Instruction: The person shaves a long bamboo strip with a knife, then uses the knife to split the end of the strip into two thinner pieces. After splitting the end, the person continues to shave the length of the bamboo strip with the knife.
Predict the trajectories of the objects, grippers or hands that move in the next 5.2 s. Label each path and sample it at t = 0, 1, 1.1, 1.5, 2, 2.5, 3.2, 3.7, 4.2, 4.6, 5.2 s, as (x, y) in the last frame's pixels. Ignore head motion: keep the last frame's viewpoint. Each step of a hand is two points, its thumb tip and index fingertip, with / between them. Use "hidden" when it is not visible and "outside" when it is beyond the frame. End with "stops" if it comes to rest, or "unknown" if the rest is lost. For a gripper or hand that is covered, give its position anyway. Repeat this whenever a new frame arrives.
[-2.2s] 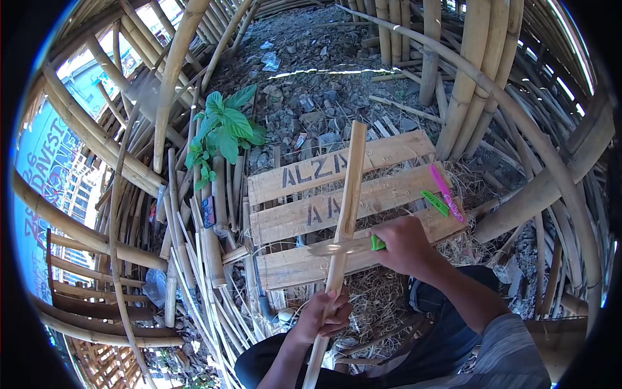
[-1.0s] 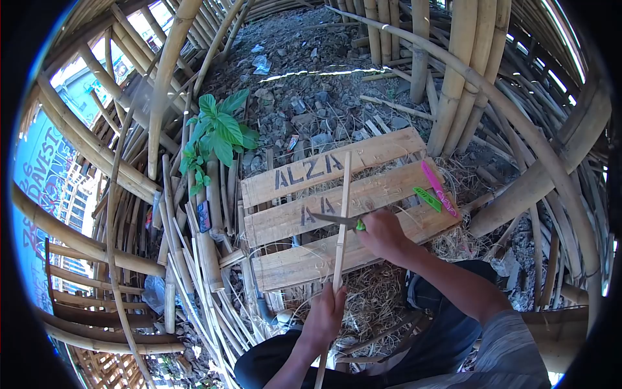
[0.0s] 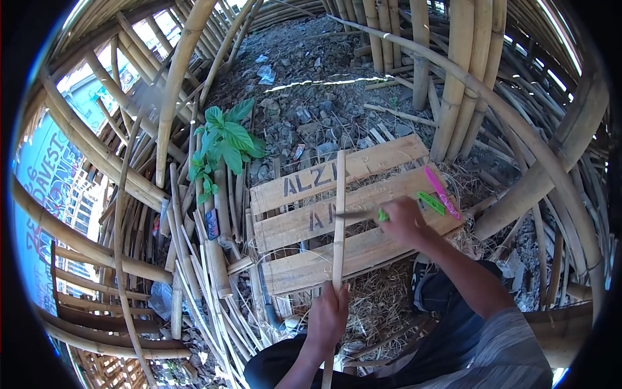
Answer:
long bamboo strip: (338, 266) (382, 276) (368, 272) (353, 266) (375, 270) (352, 264) (350, 268) (353, 269) (359, 267) (376, 267) (342, 249)
green-handled knife: (374, 214) (416, 162) (426, 159) (405, 186) (407, 167) (372, 236) (369, 223) (371, 219) (389, 186) (401, 176) (427, 162)
left hand: (346, 288)/(337, 295) (382, 307)/(371, 313) (371, 299)/(362, 306) (356, 292)/(350, 302) (374, 304)/(365, 310) (355, 289)/(349, 299) (355, 293)/(348, 303) (359, 294)/(350, 301) (361, 297)/(351, 304) (370, 305)/(359, 308) (338, 290)/(344, 304)
right hand: (378, 218)/(383, 217) (419, 171)/(428, 174) (427, 164)/(433, 172) (402, 197)/(408, 200) (411, 175)/(417, 178) (380, 238)/(388, 236) (373, 227)/(380, 227) (375, 224)/(385, 225) (394, 191)/(403, 192) (404, 182)/(411, 186) (429, 173)/(435, 172)

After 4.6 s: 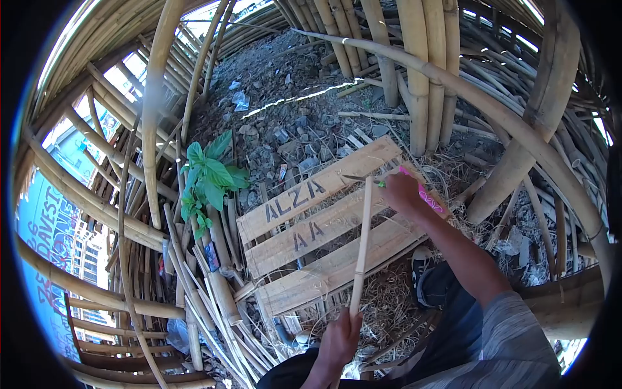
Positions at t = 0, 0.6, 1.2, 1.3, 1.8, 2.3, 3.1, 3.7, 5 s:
long bamboo strip: (359, 277) (319, 267) (323, 261) (322, 261) (321, 260) (320, 261) (345, 273) (340, 287) (329, 292)
green-handled knife: (374, 182) (390, 166) (393, 161) (392, 161) (385, 164) (381, 168) (354, 220) (360, 182) (341, 242)
left hand: (358, 314)/(349, 318) (321, 305)/(330, 318) (317, 311)/(333, 324) (315, 312)/(331, 324) (315, 314)/(331, 326) (314, 313)/(329, 326) (349, 304)/(352, 315) (342, 301)/(344, 317) (333, 303)/(329, 311)
right hand: (379, 188)/(387, 190) (394, 177)/(401, 174) (397, 173)/(405, 172) (394, 171)/(402, 169) (389, 175)/(395, 176) (383, 177)/(392, 179) (360, 225)/(370, 220) (362, 188)/(376, 190) (337, 247)/(353, 243)

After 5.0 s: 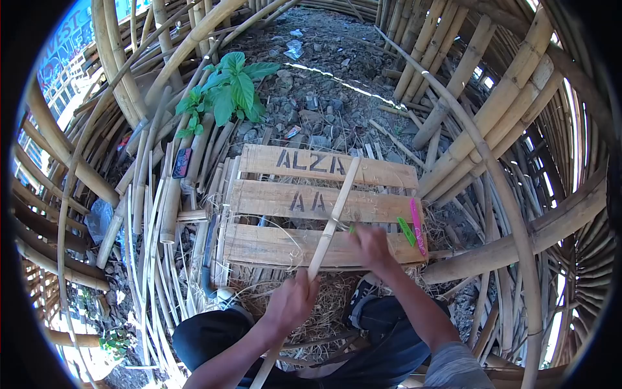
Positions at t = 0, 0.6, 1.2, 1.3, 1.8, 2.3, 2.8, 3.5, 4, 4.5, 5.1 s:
long bamboo strip: (314, 267) (315, 274) (310, 274) (308, 276) (307, 278) (296, 286) (293, 286) (300, 292) stops
green-handled knife: (348, 228) (352, 214) (336, 238) (344, 229) (358, 206) (335, 216) (370, 215) (327, 237) (327, 218) (330, 210) (342, 198)
left hand: (315, 280)/(302, 285) (323, 279)/(311, 282) (313, 287)/(311, 281) (313, 290)/(311, 282) (310, 287)/(308, 285) (304, 285)/(296, 297) (301, 281)/(298, 292) (309, 283)/(303, 291) stops
right hand: (345, 229)/(356, 234) (352, 217)/(363, 221) (336, 241)/(347, 245) (339, 232)/(349, 239) (359, 208)/(368, 215) (337, 222)/(349, 224) (366, 209)/(378, 216) (325, 244)/(338, 245) (328, 223)/(342, 225) (329, 215)/(344, 217) (340, 199)/(351, 210)

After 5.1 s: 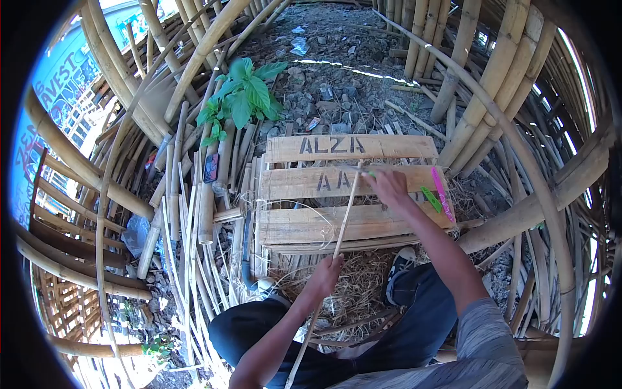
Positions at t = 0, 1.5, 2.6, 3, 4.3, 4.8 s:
long bamboo strip: (333, 262) (314, 253) (321, 140) (323, 145) (357, 217) (354, 211)
green-handled knife: (364, 173) (367, 201) (384, 243) (377, 270) (366, 261) (358, 279)
left hand: (342, 254)/(337, 270) (352, 244)/(337, 245) (375, 292)/(375, 287) (363, 312)/(365, 308) (359, 328)/(357, 331) (351, 317)/(352, 318)
right hand: (362, 174)/(374, 184) (374, 233)/(377, 210) (362, 254)/(372, 264) (352, 282)/(364, 290) (352, 281)/(363, 281) (364, 284)/(373, 286)

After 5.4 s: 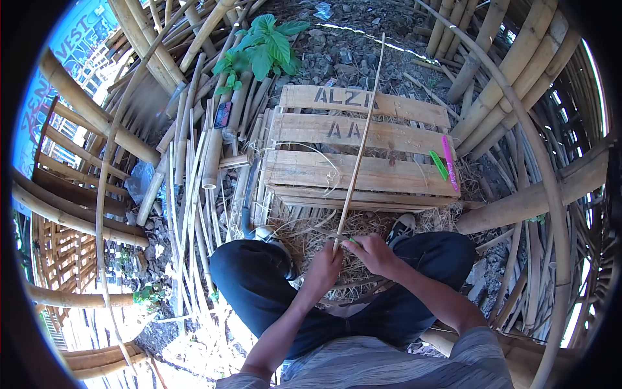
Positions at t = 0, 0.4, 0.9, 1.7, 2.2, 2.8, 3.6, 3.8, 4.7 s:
green-handled knife: (348, 239) (362, 203) (337, 235) (378, 176) (350, 220) (356, 212) (374, 190) (365, 196) (375, 180)
left hand: (340, 250)/(338, 251) (335, 250)/(333, 251) (337, 251)/(333, 255) (331, 261)/(327, 263) (334, 253)/(325, 258) (333, 252)/(325, 255) (335, 260)/(326, 264) (335, 261)/(326, 265) (333, 272)/(326, 272)
right hand: (345, 244)/(356, 249) (358, 212)/(371, 220) (338, 242)/(353, 239) (369, 184)/(382, 193) (349, 227)/(361, 239) (360, 219)/(367, 222) (375, 202)/(384, 207) (365, 211)/(373, 217) (376, 194)/(383, 202)

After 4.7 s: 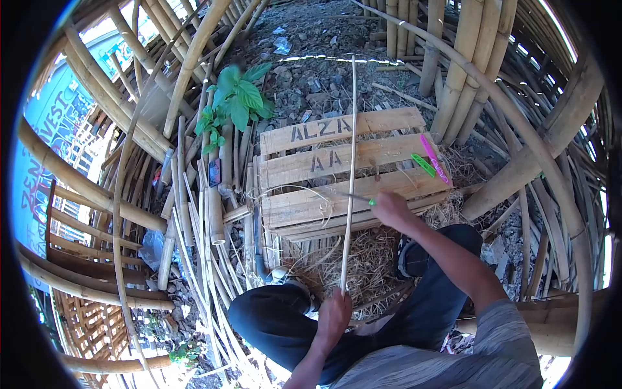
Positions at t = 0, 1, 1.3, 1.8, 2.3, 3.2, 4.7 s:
long bamboo strip: (352, 177) (351, 185) (355, 190) (354, 185) (361, 194) (359, 202) (356, 178)
green-handled knife: (365, 199) (352, 219) (375, 177) (353, 221) (375, 164) (371, 177) (356, 220)
left hand: (348, 294)/(342, 296) (342, 304)/(336, 306) (347, 312)/(342, 315) (349, 302)/(345, 310) (356, 322)/(351, 328) (355, 330)/(350, 337) (346, 287)/(340, 295)
right hand: (370, 212)/(379, 217) (361, 223)/(368, 223) (378, 185)/(384, 188) (363, 225)/(370, 225) (382, 172)/(386, 173) (379, 184)/(384, 188) (362, 231)/(366, 230)

